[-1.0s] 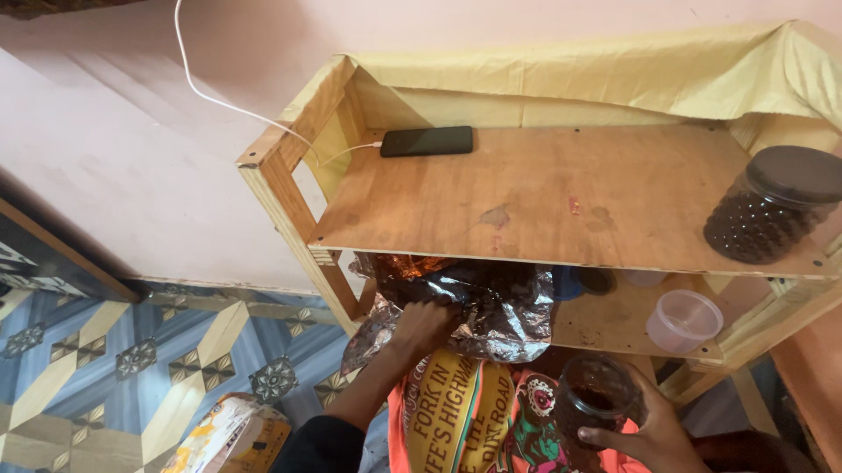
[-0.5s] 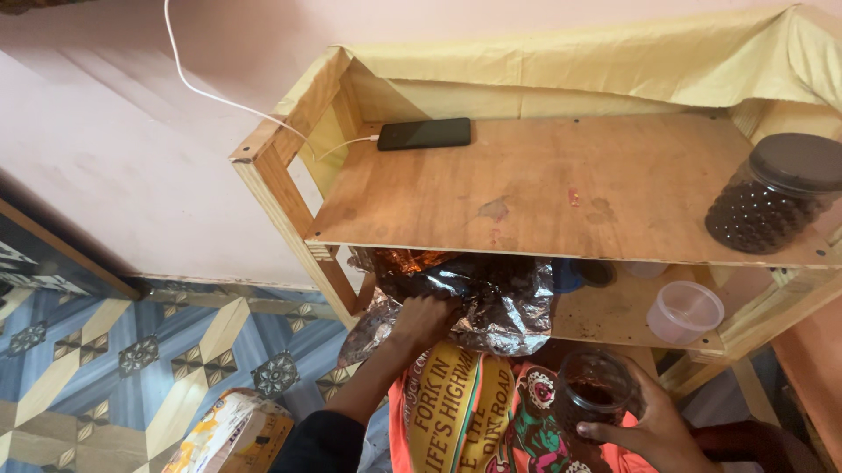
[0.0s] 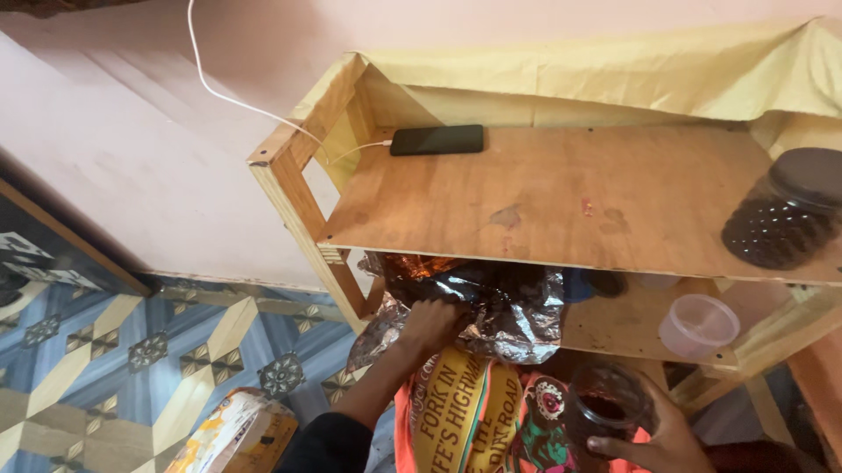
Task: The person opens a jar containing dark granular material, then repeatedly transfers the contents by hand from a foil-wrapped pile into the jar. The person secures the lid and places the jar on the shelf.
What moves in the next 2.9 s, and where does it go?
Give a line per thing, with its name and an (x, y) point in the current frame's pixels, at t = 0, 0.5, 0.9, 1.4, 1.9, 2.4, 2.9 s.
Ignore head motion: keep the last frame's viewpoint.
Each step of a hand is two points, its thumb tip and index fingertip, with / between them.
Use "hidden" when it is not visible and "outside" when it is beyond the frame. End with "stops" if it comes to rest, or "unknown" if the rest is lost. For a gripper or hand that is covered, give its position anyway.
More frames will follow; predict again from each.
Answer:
left hand: (468, 318)/(460, 315) (457, 317)/(454, 303) (444, 305)/(436, 313) (466, 317)/(458, 300) (463, 326)/(470, 309) (474, 327)/(479, 314) (507, 321)/(508, 312)

